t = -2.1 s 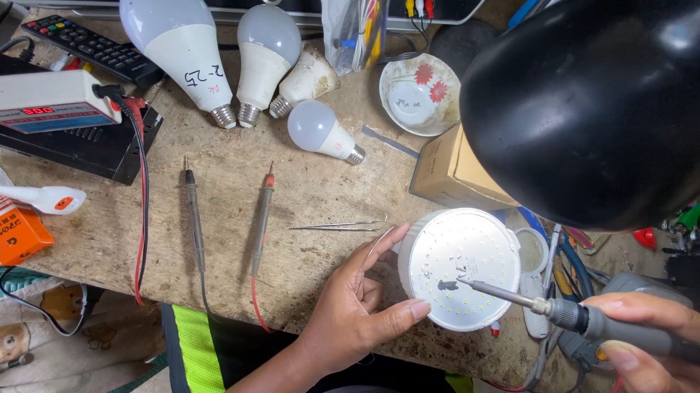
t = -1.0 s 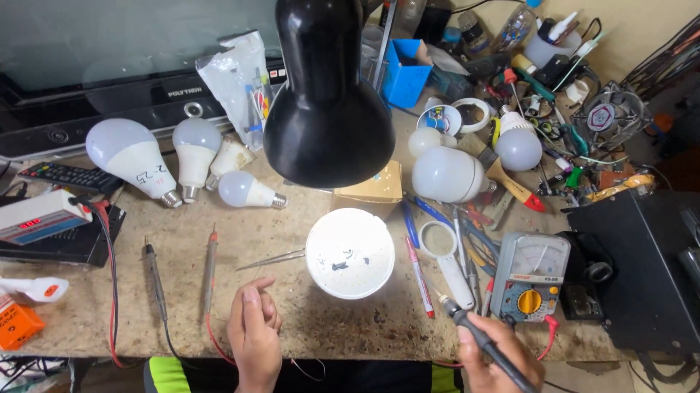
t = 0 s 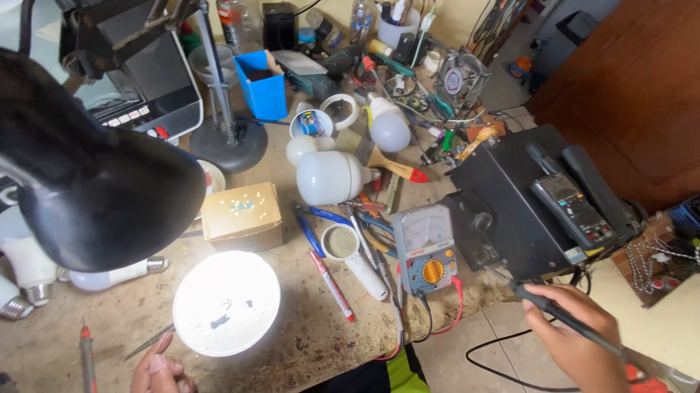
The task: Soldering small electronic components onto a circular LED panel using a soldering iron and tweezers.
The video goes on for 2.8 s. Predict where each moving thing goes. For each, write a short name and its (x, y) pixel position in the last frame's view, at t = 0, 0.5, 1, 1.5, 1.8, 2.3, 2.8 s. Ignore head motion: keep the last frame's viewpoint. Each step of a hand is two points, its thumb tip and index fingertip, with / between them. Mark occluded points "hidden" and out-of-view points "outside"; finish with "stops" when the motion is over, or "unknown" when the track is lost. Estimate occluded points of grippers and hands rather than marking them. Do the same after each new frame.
grey-handled soldering iron: (536, 299) (443, 265) (277, 265) (282, 268) stops
thin solder wire: outside outside (155, 351) (147, 348) (145, 351) (148, 345) (147, 345)
right hand: (530, 302)/(527, 288) (441, 260)/(433, 265) (283, 266)/(280, 253) stops

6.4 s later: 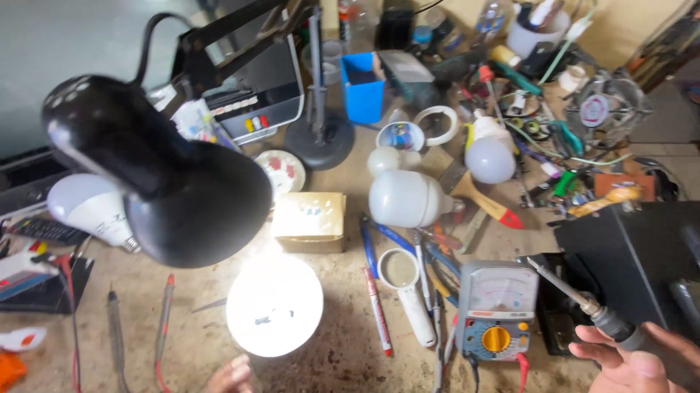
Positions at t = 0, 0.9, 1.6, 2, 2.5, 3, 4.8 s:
grey-handled soldering iron: (623, 332) (320, 300) (328, 302) (329, 304) (333, 302) (334, 302) outside
round white LED panel in bulb housing: (275, 305) (276, 314) (277, 314) (269, 314) (265, 314) (261, 314) (272, 307)
left hand: (232, 388)/(230, 363) (263, 369)/(193, 295) (258, 369)/(207, 289) (254, 367)/(196, 290) (254, 366)/(192, 291) (251, 367)/(190, 290) (268, 363)/(243, 282)
right hand: (657, 356)/(622, 326) (323, 301)/(326, 288) (332, 305)/(335, 289) (334, 306)/(337, 290) (338, 303)/(340, 286) (339, 302)/(341, 286) outside

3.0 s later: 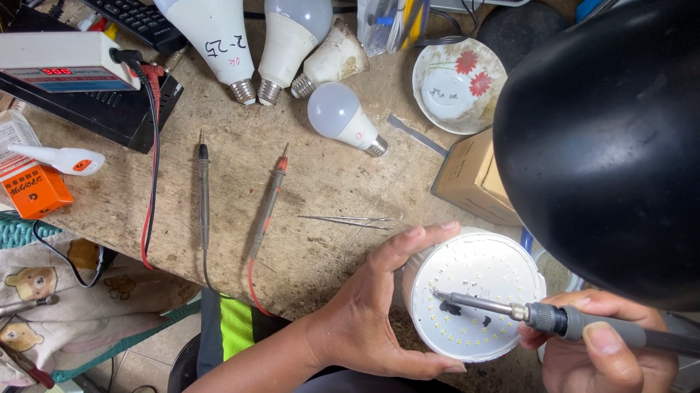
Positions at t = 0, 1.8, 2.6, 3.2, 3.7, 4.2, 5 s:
grey-handled soldering iron: (571, 322) outside outside outside outside (623, 298) (595, 301)
round white LED panel in bulb housing: (475, 296) (455, 276) (482, 292) (469, 279) (488, 288) stops
left hand: (455, 365)/(420, 234) (437, 344)/(424, 223) (469, 353)/(425, 232) (454, 348)/(412, 220) outside/(404, 263) (438, 360)/(397, 278) (367, 256)/(359, 244)
right hand: (596, 334)/(589, 306) outside outside outside outside (660, 316)/(637, 286) (626, 308)/(585, 297)

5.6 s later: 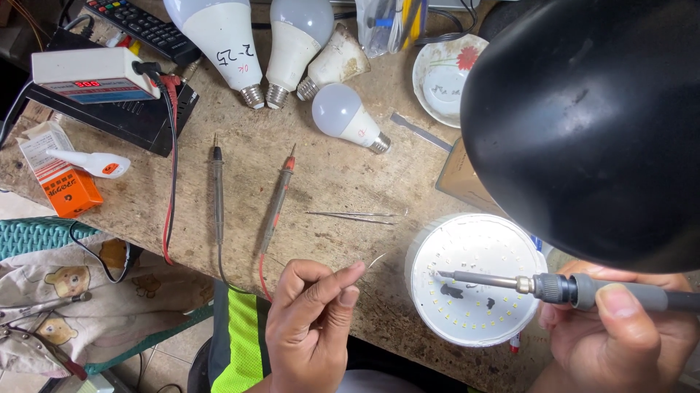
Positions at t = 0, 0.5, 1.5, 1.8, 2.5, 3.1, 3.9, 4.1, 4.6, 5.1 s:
thin solder wire: (372, 263) (378, 288) (406, 284) stops
left hand: (355, 290)/(354, 264) (343, 302)/(353, 290) (389, 308)/(389, 291) (388, 308)/(388, 292) (392, 307)/(392, 289) (392, 305)/(390, 291) (391, 301)/(389, 288) (392, 304)/(392, 289) (395, 298)/(396, 288) (397, 298)/(398, 285)
right hand: (615, 302)/(592, 281) (615, 304)/(594, 280) (599, 305)/(574, 277) (600, 302)/(566, 288) (596, 303)/(577, 276) (599, 298)/(566, 284) (605, 300)/(567, 298) (605, 299)/(565, 301) (595, 291)/(559, 299) (598, 288)/(559, 298)

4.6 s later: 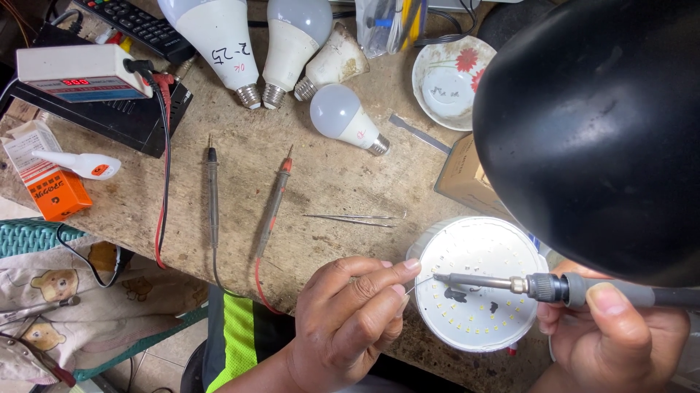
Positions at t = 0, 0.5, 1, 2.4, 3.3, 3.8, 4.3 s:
grey-handled soldering iron: (574, 290) (575, 289) (583, 291) (578, 289) outside outside outside
left hand: (399, 305)/(399, 295) (400, 306)/(401, 292) (398, 305)/(397, 295) (402, 302)/(404, 292) (366, 298)/(364, 289) unknown
right hand: (600, 297)/(562, 304) (602, 294)/(562, 303) (608, 298)/(560, 300) (603, 293)/(563, 292) outside outside outside

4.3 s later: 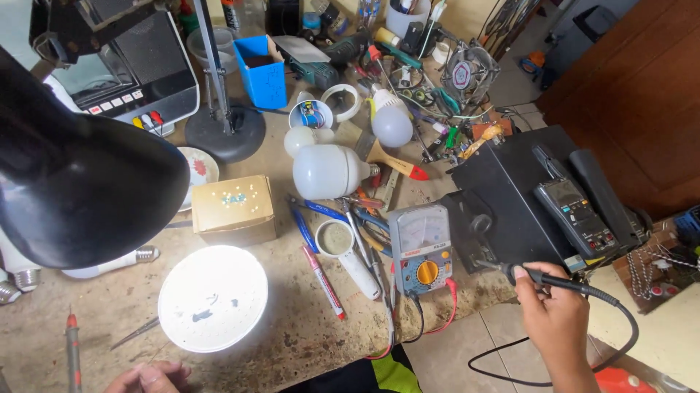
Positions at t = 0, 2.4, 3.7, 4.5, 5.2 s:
grey-handled soldering iron: (534, 275) hidden (274, 256) (263, 265) (266, 266)
thin solder wire: hidden (173, 342) (116, 342) (117, 334) (123, 331)

